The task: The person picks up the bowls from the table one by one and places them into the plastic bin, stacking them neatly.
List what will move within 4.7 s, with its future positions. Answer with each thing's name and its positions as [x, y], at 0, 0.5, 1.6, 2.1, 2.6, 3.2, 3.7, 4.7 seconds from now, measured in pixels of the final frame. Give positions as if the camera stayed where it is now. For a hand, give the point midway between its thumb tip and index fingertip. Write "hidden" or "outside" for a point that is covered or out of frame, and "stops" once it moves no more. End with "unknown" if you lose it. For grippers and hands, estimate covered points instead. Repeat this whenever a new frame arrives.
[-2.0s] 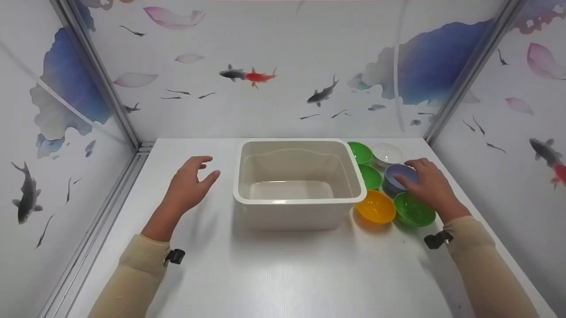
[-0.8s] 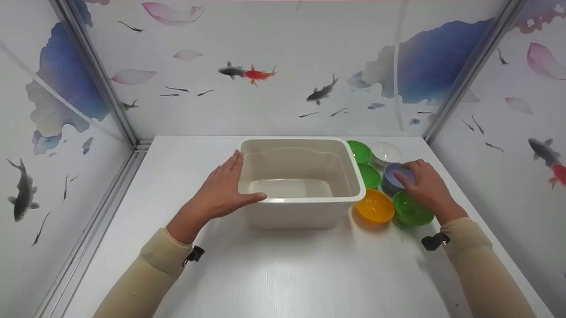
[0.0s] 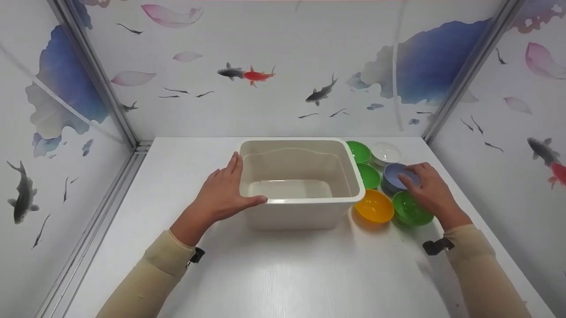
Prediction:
green plastic bowl: [412, 209] [412, 209] [410, 207] [411, 206] [411, 205] [418, 196] [414, 183] [401, 164]
right hand: [404, 174] [415, 188] [412, 208] [412, 209] [414, 207] [419, 198] [414, 186] [403, 165]

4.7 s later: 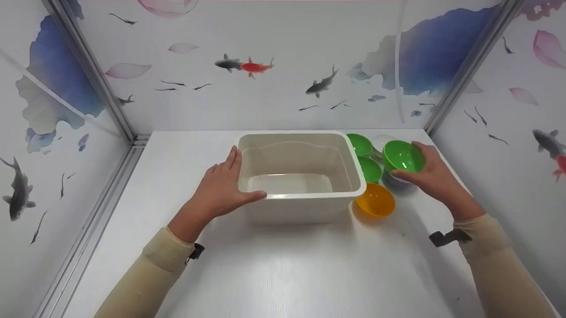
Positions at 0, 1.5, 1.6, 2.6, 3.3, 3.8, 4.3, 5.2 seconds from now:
green plastic bowl: [403, 157] [334, 144] [332, 142] [302, 135] [285, 133] [277, 139] [270, 149] [264, 164]
right hand: [405, 159] [337, 147] [335, 146] [306, 139] [290, 137] [282, 144] [276, 154] [269, 168]

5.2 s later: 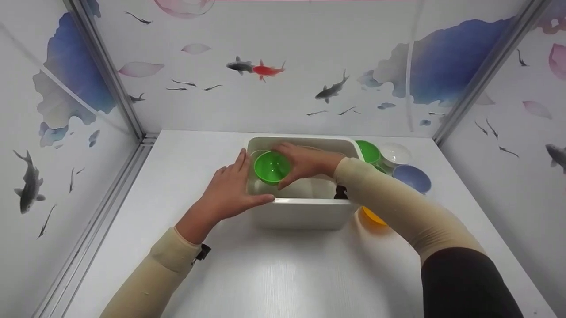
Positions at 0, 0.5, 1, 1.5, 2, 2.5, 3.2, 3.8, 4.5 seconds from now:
green plastic bowl: [272, 167] [272, 172] [269, 177] [270, 180] [267, 182] [266, 184] [266, 182] [267, 183] [271, 184]
right hand: [277, 171] [277, 176] [275, 179] [278, 182] [279, 185] [277, 190] [286, 193] [287, 191] [304, 161]

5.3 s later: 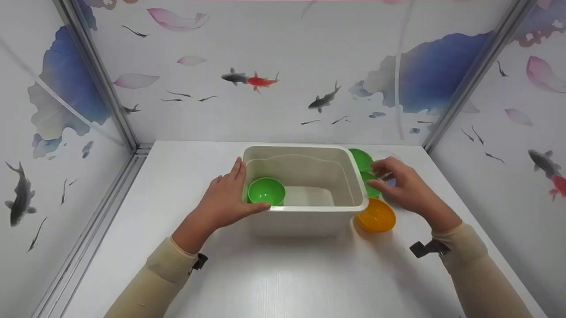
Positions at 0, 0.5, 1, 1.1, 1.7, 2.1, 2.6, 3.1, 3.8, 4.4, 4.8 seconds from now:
orange plastic bowl: [375, 216] [375, 216] [375, 216] [375, 216] [375, 216] [375, 216] [376, 216] [376, 216] [375, 216] [381, 210] [387, 205]
right hand: [371, 178] [389, 199] [392, 210] [392, 211] [386, 213] [382, 215] [379, 216] [377, 215] [378, 215] [381, 210] [385, 205]

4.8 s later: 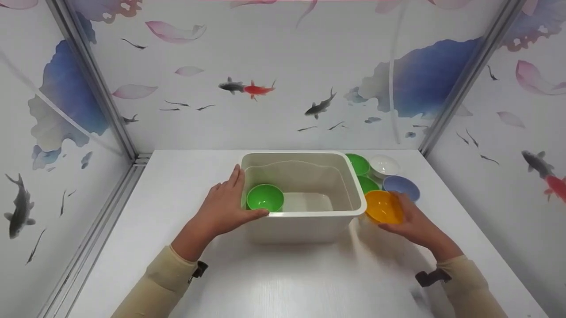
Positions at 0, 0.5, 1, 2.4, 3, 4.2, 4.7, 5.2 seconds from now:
orange plastic bowl: [384, 208] [394, 201] [396, 194] [383, 178] [373, 172] [341, 165] [331, 163] [323, 162]
right hand: [383, 209] [393, 203] [396, 196] [383, 179] [374, 173] [345, 168] [335, 166] [327, 164]

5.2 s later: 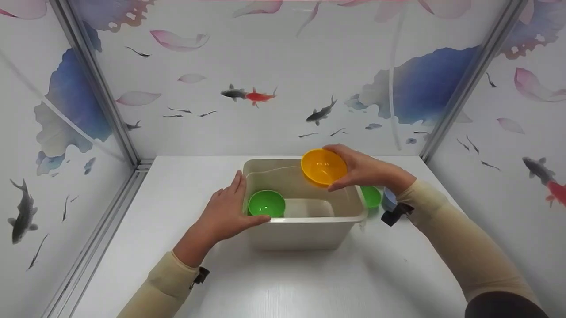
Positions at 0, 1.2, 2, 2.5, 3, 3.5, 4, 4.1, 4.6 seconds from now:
orange plastic bowl: [324, 168] [294, 165] [279, 172] [272, 182] [267, 192] [266, 196] stops
right hand: [329, 170] [299, 167] [284, 174] [276, 185] [273, 194] [272, 199] stops

